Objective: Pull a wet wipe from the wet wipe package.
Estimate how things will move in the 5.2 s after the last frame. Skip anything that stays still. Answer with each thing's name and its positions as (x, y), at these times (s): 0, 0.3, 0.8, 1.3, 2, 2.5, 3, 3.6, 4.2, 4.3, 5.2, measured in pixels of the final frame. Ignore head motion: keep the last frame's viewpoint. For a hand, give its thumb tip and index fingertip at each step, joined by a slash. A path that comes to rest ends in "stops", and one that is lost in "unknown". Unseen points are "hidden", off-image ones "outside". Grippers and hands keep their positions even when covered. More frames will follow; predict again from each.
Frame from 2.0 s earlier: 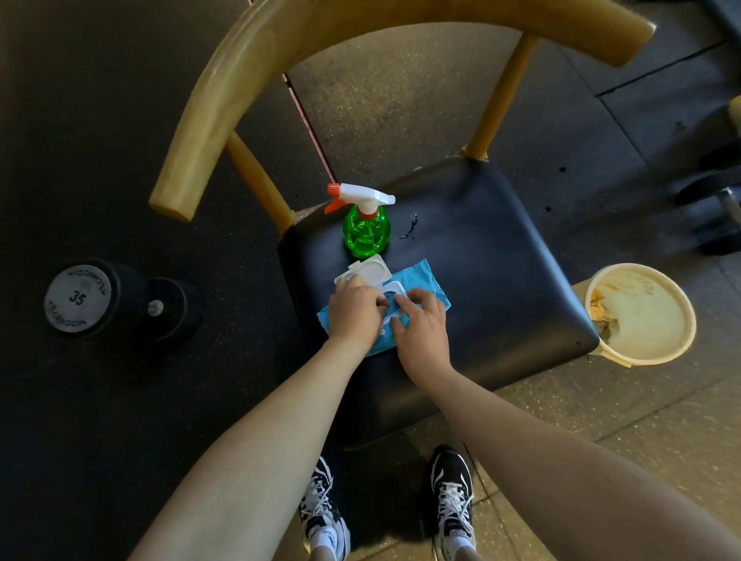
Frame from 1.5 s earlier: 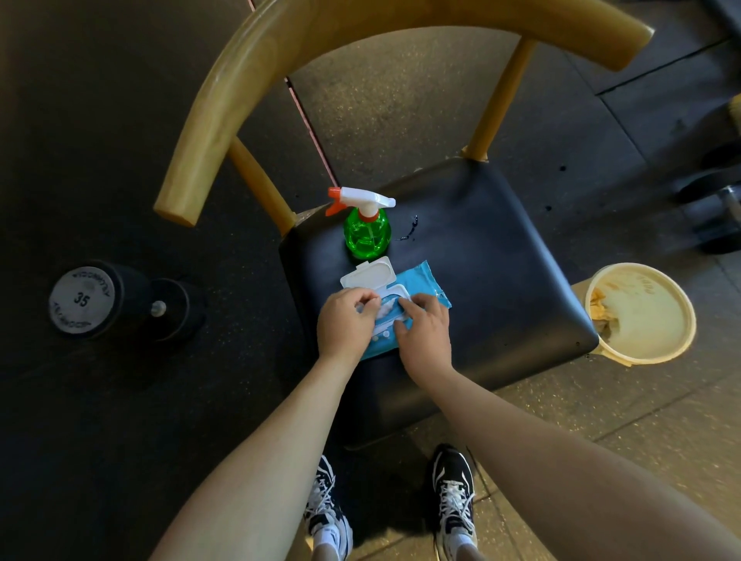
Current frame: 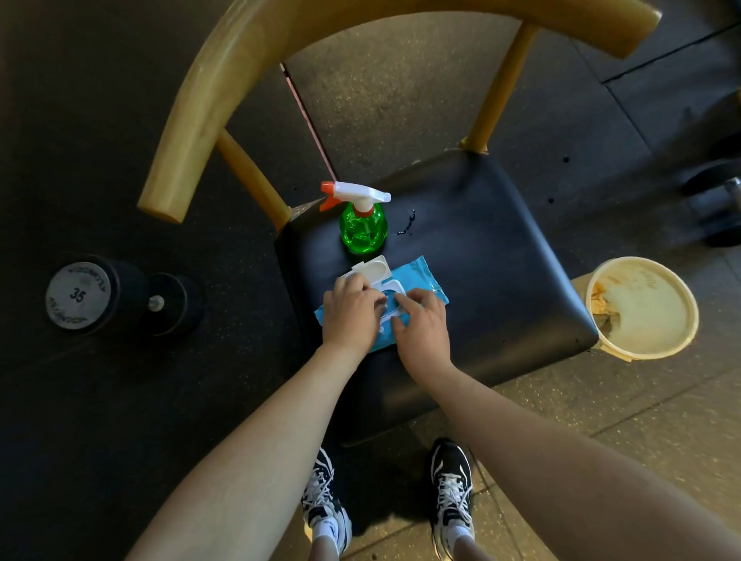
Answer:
white wet wipe: hidden hidden (373, 294) (375, 290) (372, 293) (398, 295) (404, 317) (398, 364) (391, 368) (390, 377) (395, 365)
left hand: (383, 298)/(380, 298) (382, 297)/(380, 299) (375, 286)/(380, 286) (361, 284)/(363, 281) (346, 272)/(352, 271) (394, 313)/(388, 290) (380, 311)/(374, 301) (357, 304)/(368, 292) (363, 307)/(366, 294) (361, 309)/(363, 294) (369, 324)/(372, 298)
right hand: (397, 312)/(401, 291) (394, 314)/(396, 293) (390, 311)/(397, 292) (388, 309)/(399, 291) (378, 311)/(393, 287) (421, 297)/(411, 298) (432, 327)/(411, 311) (378, 324)/(382, 297) (375, 322)/(370, 303) (365, 324)/(362, 310) (392, 325)/(385, 296)

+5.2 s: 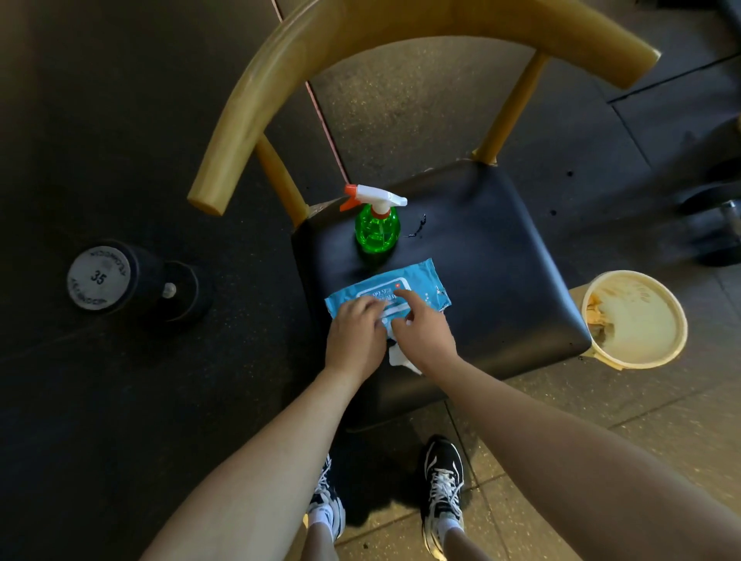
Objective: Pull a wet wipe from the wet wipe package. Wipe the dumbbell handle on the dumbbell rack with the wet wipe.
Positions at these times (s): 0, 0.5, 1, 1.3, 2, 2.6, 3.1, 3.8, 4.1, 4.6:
white wet wipe: (402, 357) (414, 338) outside hidden hidden hidden hidden hidden hidden hidden
left hand: (379, 319)/(383, 295) (400, 322)/(398, 303) outside unknown
right hand: (401, 320)/(395, 293) (428, 313)/(415, 294) outside unknown

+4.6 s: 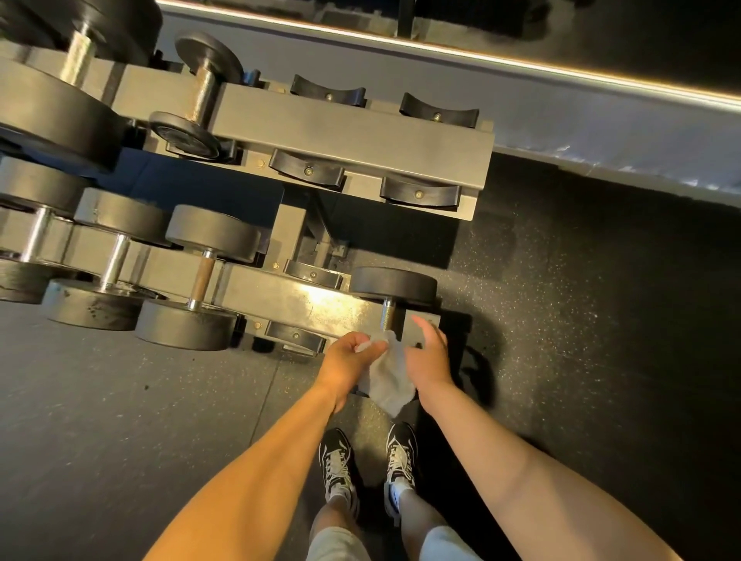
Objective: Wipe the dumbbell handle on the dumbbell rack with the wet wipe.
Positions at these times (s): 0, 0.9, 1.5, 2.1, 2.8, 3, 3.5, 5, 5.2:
white wet wipe: (390, 372) (389, 368) (391, 371) (389, 357) (399, 332) (392, 334) (385, 332) stops
left hand: (385, 343)/(372, 351) (373, 339)/(356, 343) (377, 349)/(376, 337) (379, 339)/(382, 338) (387, 331)/(395, 327) (376, 335)/(383, 326) (375, 337)/(382, 334) stops
right hand: (410, 348)/(412, 315) (400, 358)/(382, 333) (407, 351)/(399, 338) (397, 344)/(399, 342) (396, 330)/(395, 320) (403, 332)/(397, 321) (385, 327)/(385, 328) stops

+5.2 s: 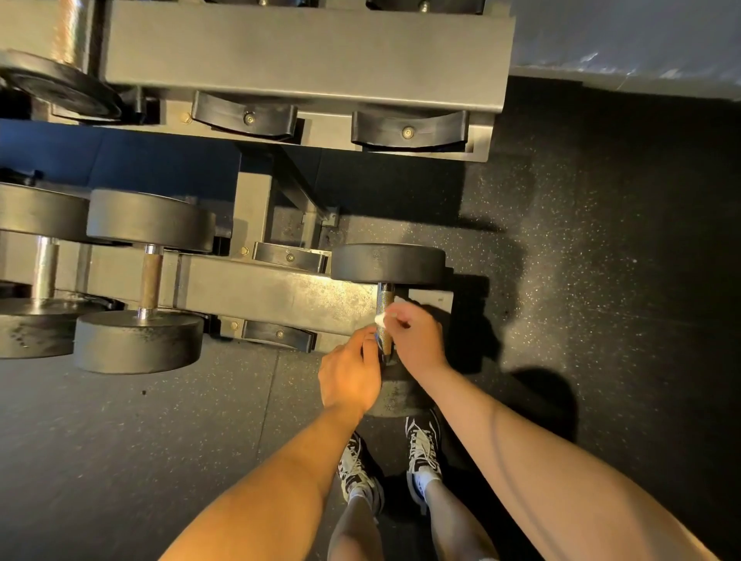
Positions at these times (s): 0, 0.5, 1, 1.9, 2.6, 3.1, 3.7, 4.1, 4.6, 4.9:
white wet wipe: (382, 320) (384, 331) (386, 342) (355, 315) (376, 298) (377, 332) (380, 325) (392, 308) (381, 351) (381, 348)
left hand: (365, 337)/(376, 328) (369, 335)/(378, 329) (366, 336)/(369, 324) (357, 310)/(356, 312) (381, 309)/(385, 313) (376, 331)/(385, 338) (384, 326)/(388, 319) (382, 313)/(390, 310) (383, 354)/(386, 355) (390, 348)/(388, 332)
right hand: (389, 317)/(384, 313) (389, 327)/(392, 320) (390, 339)/(389, 332) (387, 331)/(379, 320) (397, 325)/(391, 309) (398, 330)/(390, 317) (402, 334)/(386, 322) (400, 348)/(394, 323) (408, 354)/(394, 345) (386, 342)/(382, 330)

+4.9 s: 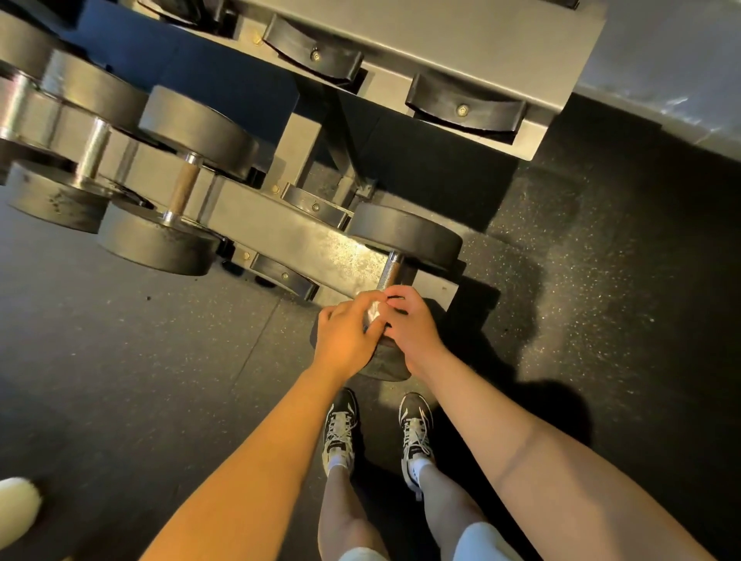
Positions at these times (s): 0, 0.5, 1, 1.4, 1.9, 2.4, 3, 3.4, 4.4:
white wet wipe: (374, 311) (389, 265) (383, 263) (377, 325) (384, 326) (400, 296) (385, 293) (387, 284) (378, 305)
left hand: (382, 313)/(385, 298) (368, 301)/(362, 291) (363, 303)/(363, 295) (353, 305)/(360, 295) (361, 304)/(362, 289) (371, 296)/(373, 281) (370, 296)/(371, 281) (366, 302)/(368, 284) (360, 302)/(367, 294)
right hand: (381, 307)/(380, 295) (393, 276)/(393, 257) (397, 271)/(392, 252) (381, 327)/(370, 315) (399, 329)/(384, 323) (393, 286)/(398, 282) (389, 288)/(396, 291) (388, 281)/(396, 283) (382, 310)/(383, 305)

